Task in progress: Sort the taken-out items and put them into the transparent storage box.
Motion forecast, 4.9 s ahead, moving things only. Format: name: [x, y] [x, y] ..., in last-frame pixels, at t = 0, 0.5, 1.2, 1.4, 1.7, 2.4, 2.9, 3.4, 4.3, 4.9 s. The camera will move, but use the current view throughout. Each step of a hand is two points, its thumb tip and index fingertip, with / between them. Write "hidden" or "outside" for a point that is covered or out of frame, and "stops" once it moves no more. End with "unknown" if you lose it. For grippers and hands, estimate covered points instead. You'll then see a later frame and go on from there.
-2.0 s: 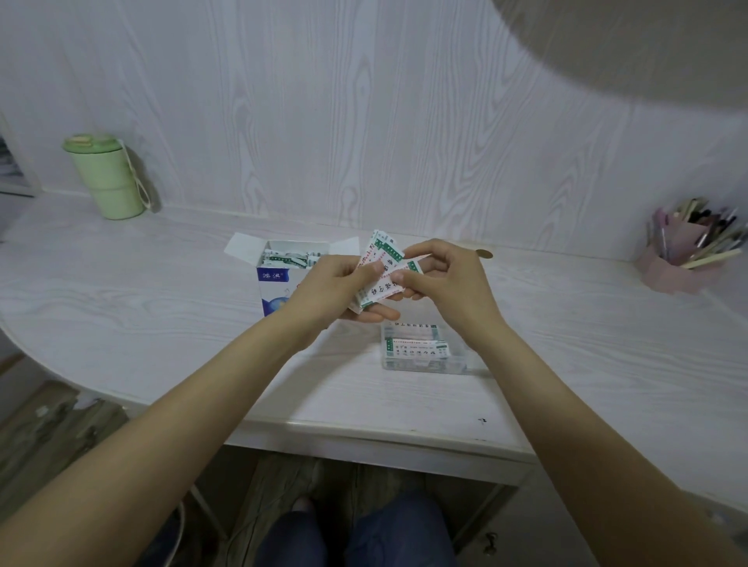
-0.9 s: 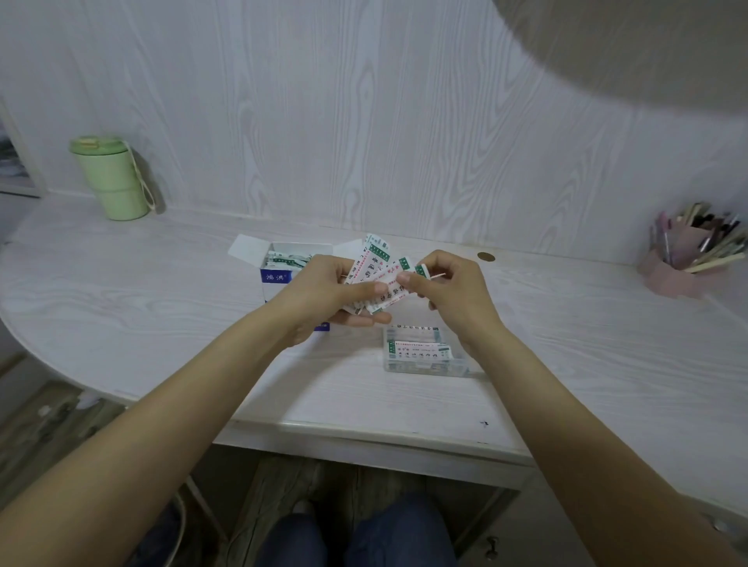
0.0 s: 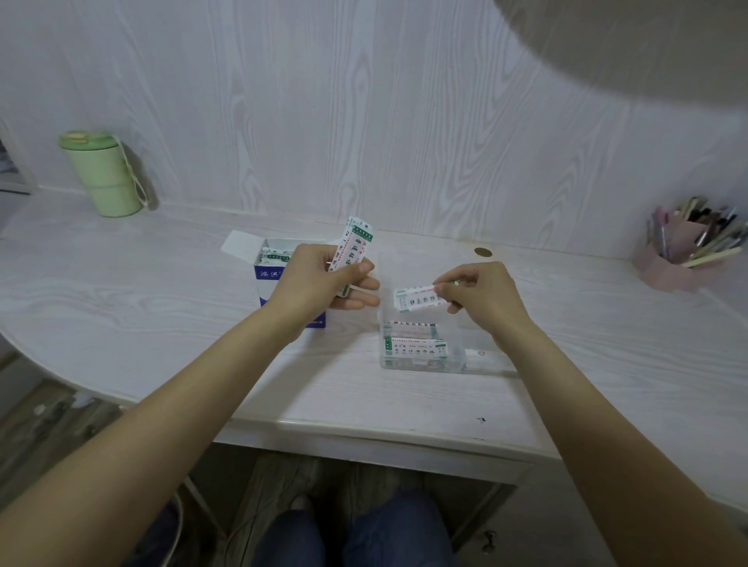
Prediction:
small stack of wrapped bandages: [349, 251] [347, 250] [358, 257] [382, 267] [384, 270] [410, 278] [413, 315] [410, 324] hidden hidden
white and green wrapped bandage: [420, 297] [411, 330] [411, 329] [411, 329] [411, 329] [411, 329] hidden hidden hidden hidden
left hand: [370, 264]/[371, 265] [368, 262]/[369, 264] [379, 276]/[382, 276] [399, 284]/[403, 287] [387, 267]/[397, 270] [387, 276]/[392, 281] [396, 312]/[393, 299] [397, 316]/[395, 311] [320, 261]/[326, 222] [285, 256]/[292, 252]
right hand: [438, 286]/[434, 286] [418, 319]/[414, 323] [409, 264]/[398, 248] [390, 267]/[392, 247] [399, 276]/[398, 253] [430, 276]/[428, 270] [432, 310]/[426, 307] [438, 313]/[429, 306] [378, 230]/[364, 227] [317, 256]/[319, 258]

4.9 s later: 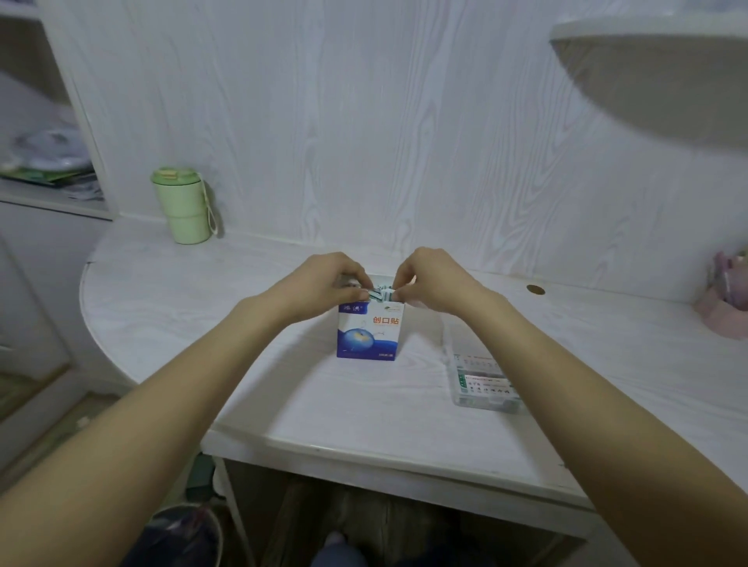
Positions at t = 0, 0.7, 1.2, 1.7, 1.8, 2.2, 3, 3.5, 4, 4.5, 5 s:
bunch of wrapped bandages: hidden [388, 289] [392, 285] [391, 287] [389, 282] [395, 275] [425, 240] [488, 280] [460, 327] [436, 308] [445, 306]
white and green wrapped bandage: hidden hidden hidden hidden hidden hidden hidden hidden [503, 345] [510, 330] [488, 370]
left hand: [366, 291]/[371, 287] [363, 287]/[370, 285] [358, 284]/[367, 286] [359, 283]/[364, 284] [358, 283]/[365, 284] [358, 283]/[364, 284] [415, 257]/[407, 257] [473, 283]/[478, 288] [464, 330]/[473, 335] [433, 305]/[439, 302] [443, 301]/[448, 300]
right hand: [394, 292]/[395, 293] [392, 290]/[388, 276] [397, 283]/[388, 283] [393, 286]/[390, 278] [393, 285]/[389, 270] [392, 278]/[386, 264] [440, 243]/[439, 225] [496, 275]/[496, 256] [501, 330]/[500, 328] [513, 314]/[518, 318] [482, 355]/[492, 355]

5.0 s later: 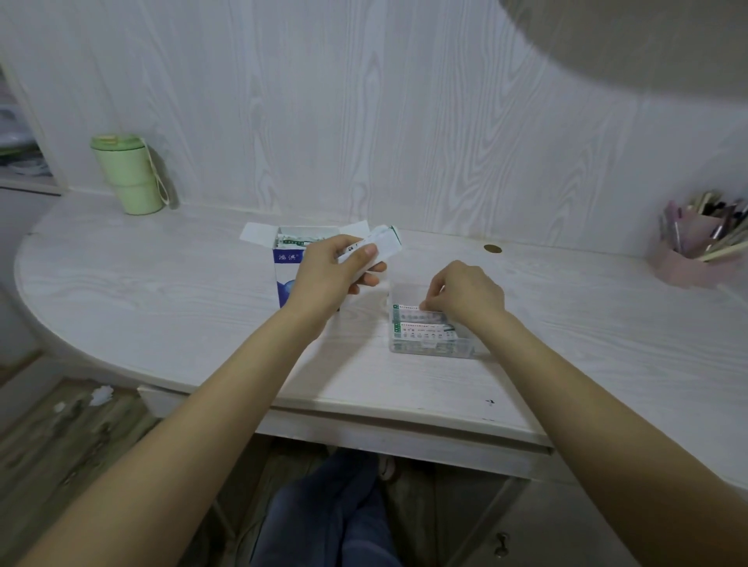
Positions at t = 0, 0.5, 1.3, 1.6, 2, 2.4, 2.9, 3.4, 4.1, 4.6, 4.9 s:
bunch of wrapped bandages: [372, 250] [390, 260] [383, 253] [379, 254] [372, 250] [372, 245] [366, 248] [380, 257] [383, 257] [378, 251] [372, 243]
white and green wrapped bandage: hidden hidden [405, 276] [413, 276] [413, 274] [429, 281] [419, 311] stops
left hand: [368, 244]/[375, 245] [394, 259]/[399, 258] [390, 255]/[390, 247] [392, 267]/[387, 253] [378, 258]/[368, 245] [374, 255]/[367, 240] [369, 260]/[361, 245] [394, 263]/[396, 255] [409, 267]/[411, 250] [386, 253]/[393, 247] [375, 249]/[383, 243]
right hand: [421, 304]/[431, 304] [400, 265]/[404, 260] [412, 268]/[415, 265] [429, 268]/[431, 266] [439, 265]/[442, 261] [439, 282]/[441, 271] [432, 305]/[421, 306] [409, 261]/[409, 259] [402, 254]/[406, 243] [394, 257]/[412, 242] [415, 256]/[416, 253]

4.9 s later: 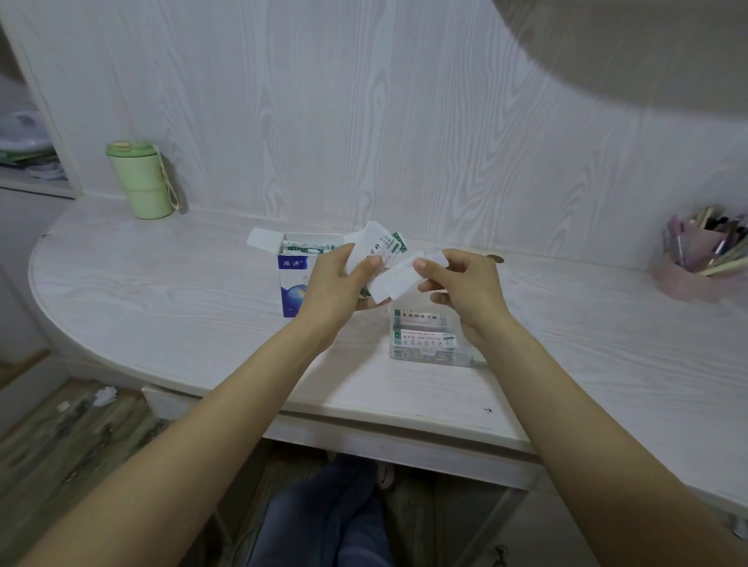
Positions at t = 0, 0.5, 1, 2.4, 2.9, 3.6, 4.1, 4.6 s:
white and green wrapped bandage: [408, 276] [428, 292] [419, 319] [425, 317] hidden hidden hidden hidden
white and green wrapped bandage: hidden hidden hidden [427, 270] [421, 314] stops
left hand: [377, 256]/[385, 251] [368, 252]/[375, 248] [373, 250]/[379, 245] [372, 252]/[379, 255] [367, 250]/[374, 252] [367, 246]/[375, 249] [366, 245]/[374, 248] [385, 261]/[395, 260]
right hand: [416, 264]/[417, 262] [442, 296]/[447, 283] [430, 311]/[421, 312] [438, 266]/[434, 261] [431, 311]/[427, 311] [420, 314]/[426, 313] [408, 288]/[417, 295] [418, 261]/[415, 259]

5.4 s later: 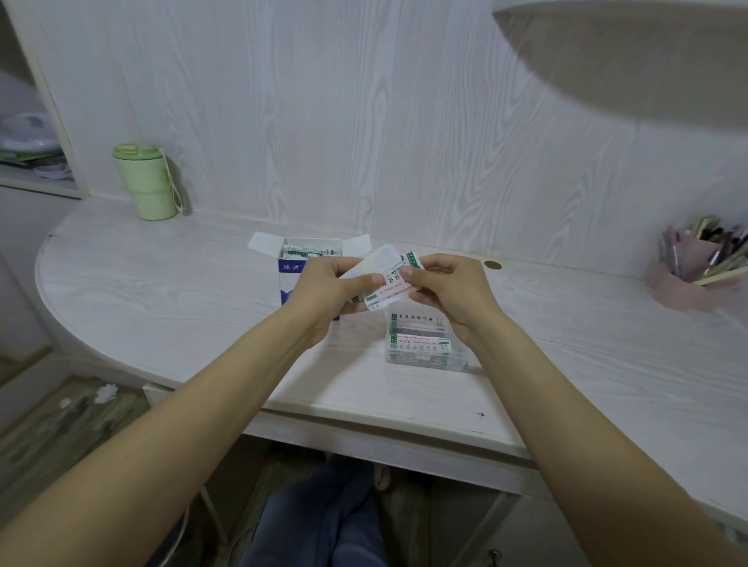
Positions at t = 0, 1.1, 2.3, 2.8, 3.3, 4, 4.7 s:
bunch of wrapped bandages: [374, 268] [380, 257] [374, 261] [373, 258] [363, 255] [373, 262] [379, 254]
white and green wrapped bandage: [393, 289] [429, 289] [418, 321] [418, 321] hidden hidden hidden
white and green wrapped bandage: hidden hidden [398, 260] [408, 275] [418, 315] [417, 321] hidden
white and green wrapped bandage: hidden hidden hidden hidden [391, 268] [403, 278] [414, 321]
left hand: [382, 279]/[383, 269] [378, 270]/[377, 261] [378, 269]/[380, 265] [383, 269]/[386, 270] [368, 268]/[371, 267] [382, 276]/[385, 275] [370, 269]/[383, 270]
right hand: [400, 270]/[403, 267] [437, 270]/[442, 289] [416, 240]/[414, 243] [425, 273]/[423, 269] [440, 309]/[439, 309] [435, 252]/[423, 261] [417, 311]/[422, 316]

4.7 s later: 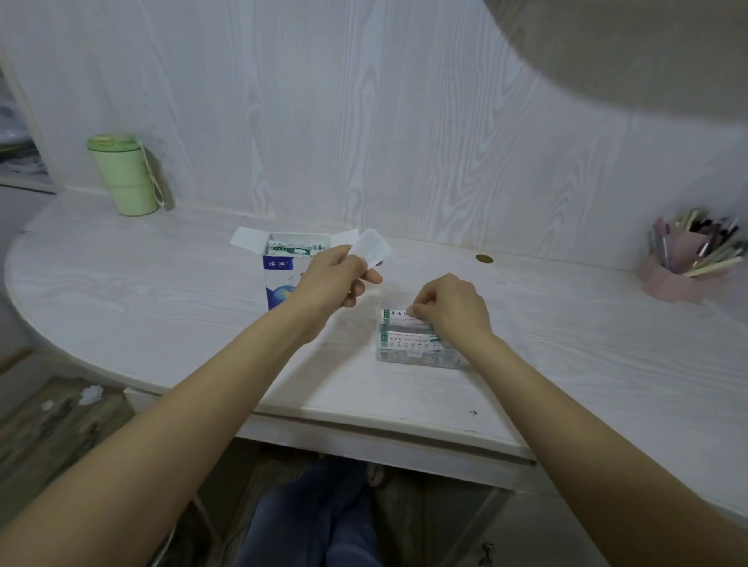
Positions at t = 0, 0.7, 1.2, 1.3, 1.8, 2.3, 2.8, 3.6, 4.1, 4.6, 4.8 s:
bunch of wrapped bandages: [368, 250] [385, 278] [419, 281] [419, 291] [410, 306] [407, 299] [406, 307] hidden hidden hidden hidden
left hand: [359, 265]/[373, 267] [397, 283]/[403, 265] [384, 277]/[395, 264] [374, 288]/[386, 268] [353, 295]/[380, 277] [358, 291]/[392, 292] [365, 295]/[390, 297] [328, 234]/[339, 230] [273, 252]/[274, 231] [275, 262]/[275, 231] [277, 260]/[281, 235]
right hand: [408, 308]/[413, 313] [399, 271]/[397, 271] [429, 275]/[431, 275] [427, 286]/[428, 285] [423, 291]/[415, 286] [413, 284]/[399, 290] [435, 291]/[418, 306] [407, 236]/[382, 238] [288, 240]/[284, 244] [287, 230]/[291, 239] [281, 228]/[285, 223]

